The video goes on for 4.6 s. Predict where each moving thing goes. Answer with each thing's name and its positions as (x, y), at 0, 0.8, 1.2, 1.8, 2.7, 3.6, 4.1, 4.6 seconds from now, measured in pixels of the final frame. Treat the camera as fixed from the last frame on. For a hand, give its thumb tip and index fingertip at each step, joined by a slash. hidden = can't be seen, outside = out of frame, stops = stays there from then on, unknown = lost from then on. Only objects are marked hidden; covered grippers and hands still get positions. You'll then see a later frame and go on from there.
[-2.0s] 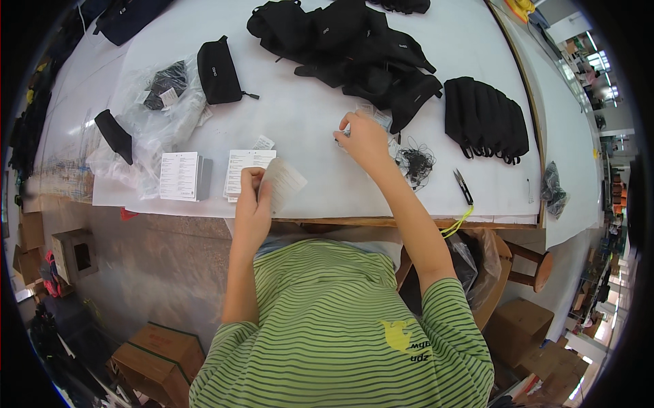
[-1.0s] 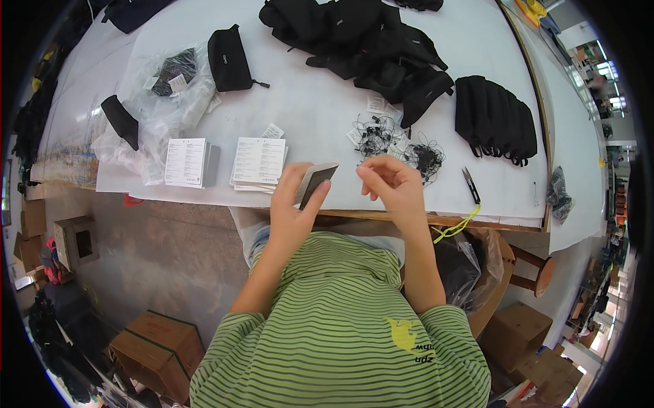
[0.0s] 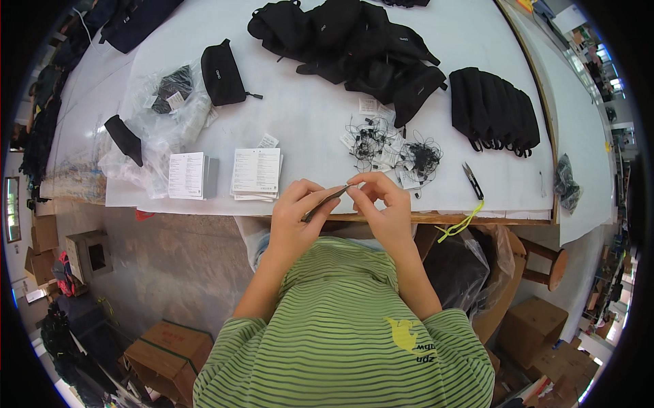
black and white hang tag cards: (325, 202) (342, 175) (381, 153) (433, 169) hidden hidden hidden hidden
thin black tag string: (349, 186) (345, 164) (386, 121) (447, 147) hidden (370, 196) (364, 199) (360, 204)
black zippered pouch: hidden hidden hidden (343, 67) (355, 151) (351, 155) stops
left hand: (334, 204)/(337, 188) (334, 155)/(334, 159) (376, 103)/(386, 108) (352, 71)/(332, 65) (352, 195)/(353, 185) (360, 206)/(358, 204) (357, 208)/(353, 205) (356, 209)/(351, 209)
right hand: (351, 190)/(353, 182) (354, 177)/(353, 179) (391, 123)/(389, 125) (451, 152)/(443, 154) (361, 200)/(360, 192) (379, 187)/(381, 196) (374, 192)/(374, 198) (362, 197)/(365, 204)

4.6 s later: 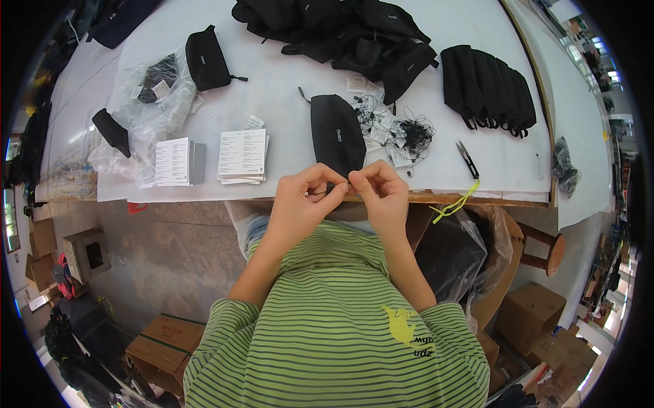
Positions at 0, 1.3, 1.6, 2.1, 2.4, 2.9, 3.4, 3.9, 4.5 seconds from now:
black and white hang tag cards: hidden hidden hidden (359, 216) (361, 215) (363, 215) (389, 212) (446, 157) (429, 136)
thin black tag string: (348, 183) hidden hidden hidden hidden (372, 196) (389, 178) (405, 167) (405, 173)
black zippered pouch: (337, 134) (341, 160) (335, 166) (325, 171) (329, 177) (324, 165) (321, 154) (322, 162) (323, 174)
left hand: (344, 188)/(339, 188) (324, 186)/(335, 167) (320, 195)/(331, 178) (317, 189)/(322, 176) (323, 194)/(318, 183) (321, 190)/(319, 175) (339, 174)/(350, 150) (333, 184)/(341, 168) (336, 195)/(345, 182)
right hand: (350, 175)/(354, 182) (380, 181)/(384, 174) (377, 185)/(381, 178) (362, 181)/(364, 169) (360, 200)/(383, 163) (368, 218)/(377, 198) (392, 215)/(416, 189) (449, 165)/(440, 163) (438, 137)/(423, 148)

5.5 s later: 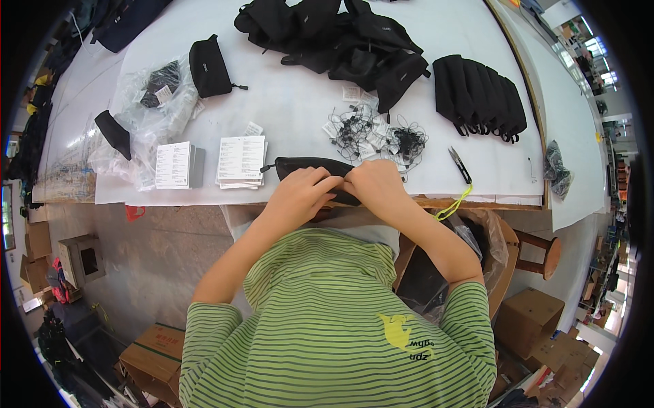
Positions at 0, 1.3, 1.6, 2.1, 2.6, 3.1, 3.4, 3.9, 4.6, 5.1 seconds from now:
black zippered pouch: (319, 175) (327, 171) (325, 171) (329, 173) (299, 151) (296, 152) (294, 154) (306, 160) (340, 186) (309, 178)
left hand: (332, 196)/(335, 179) (318, 149)/(308, 144) (326, 169)/(321, 156) (321, 166)/(319, 157) (308, 165)/(300, 145) (304, 163)/(297, 146) (300, 163)/(290, 145) (307, 169)/(308, 153) (340, 186)/(344, 176) (300, 167)/(318, 169)
right hand: (342, 187)/(357, 183) (347, 184)/(350, 177) (346, 179)/(345, 168) (358, 179)/(360, 166) (349, 186)/(353, 174) (358, 188)/(356, 180) (361, 200)/(355, 182) (374, 175)/(361, 166) (368, 140)/(371, 139) (336, 213)/(341, 206)

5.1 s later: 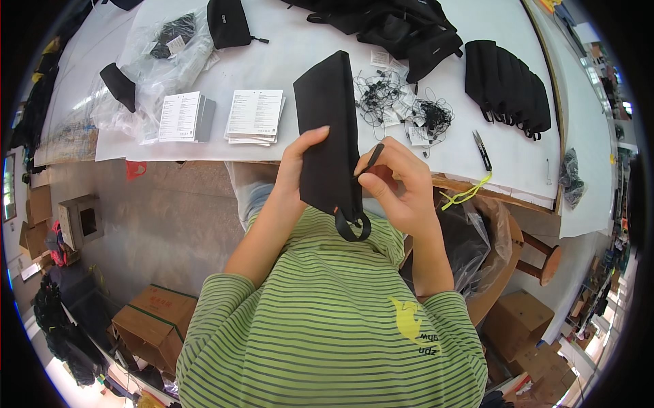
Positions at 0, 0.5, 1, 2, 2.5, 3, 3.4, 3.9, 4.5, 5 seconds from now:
black zippered pouch: (329, 138) (322, 139) (319, 129) (325, 122) (349, 138) (369, 150) (543, 106) (536, 112) (548, 110) (547, 108)
left hand: (319, 126)/(337, 130) (312, 124)/(330, 128) (308, 116)/(322, 116) (313, 121)/(322, 115) (334, 140)/(324, 128) (338, 143)/(335, 136) (327, 155)/(331, 156) (324, 147)/(326, 150) (248, 112)/(238, 100) (246, 124)/(229, 108)
right hand: (358, 178)/(363, 171) (348, 189)/(356, 183) (379, 166)/(387, 155) (362, 190)/(371, 173) (389, 155)/(389, 147) (400, 155)/(403, 147) (549, 145)/(545, 141) (544, 128)/(541, 130) (535, 119)/(541, 122) (443, 84)/(450, 90)

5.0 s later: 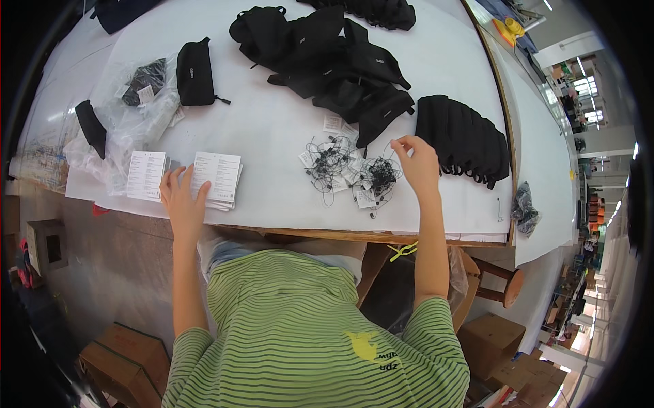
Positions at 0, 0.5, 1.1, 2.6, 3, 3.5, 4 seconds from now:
black and white hang tag cards: (217, 175) (222, 177) (281, 204) (282, 209) (276, 218) (285, 239) (318, 225)
thin black tag string: (390, 149) (367, 167) hidden (301, 199) (301, 202) (298, 222) (326, 212)
left hand: (206, 185)/(190, 167) (209, 182)/(199, 175) (268, 199)/(265, 183) (283, 210)/(287, 198) (288, 215)/(291, 204) (295, 216)/(294, 218) (273, 85)/(272, 72)
right hand: (392, 145)/(398, 149) (371, 162)/(369, 166) (302, 194)/(304, 182) (304, 204)/(308, 199) (307, 206)/(311, 200) (303, 223)/(307, 221) (331, 223)/(331, 224)

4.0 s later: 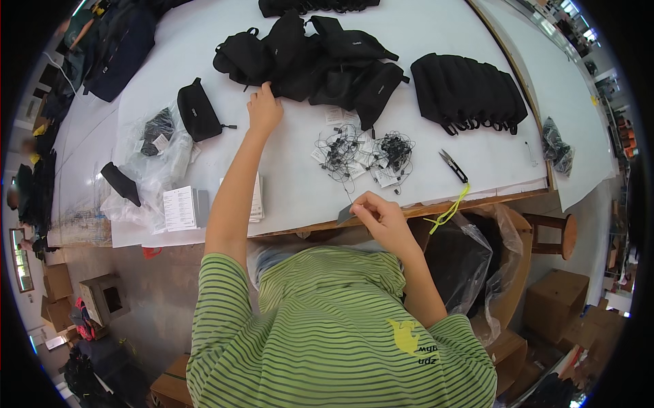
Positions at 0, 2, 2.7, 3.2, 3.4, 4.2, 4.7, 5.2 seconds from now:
black and white hang tag cards: (346, 213) hidden hidden hidden hidden hidden hidden (376, 235)
thin black tag string: (349, 199) (337, 210) (334, 213) hidden hidden hidden hidden (375, 199)
black zippered pouch: (294, 86) (309, 168) (309, 170) (313, 181) (315, 177) (316, 203) (311, 195) (316, 191)
left hand: (276, 98)/(271, 87) (328, 215)/(327, 211) (331, 219)/(329, 218) (350, 256)/(347, 251) (358, 263)/(355, 257) (311, 218)/(315, 205) (310, 206)/(307, 197) (325, 209)/(329, 183)
right hand: (356, 208)/(357, 210) (346, 204)/(347, 193) (341, 210)/(341, 204) (320, 202)/(324, 187) (320, 206)/(322, 189) (336, 199)/(335, 193) (345, 185)/(343, 177) (368, 216)/(374, 203)

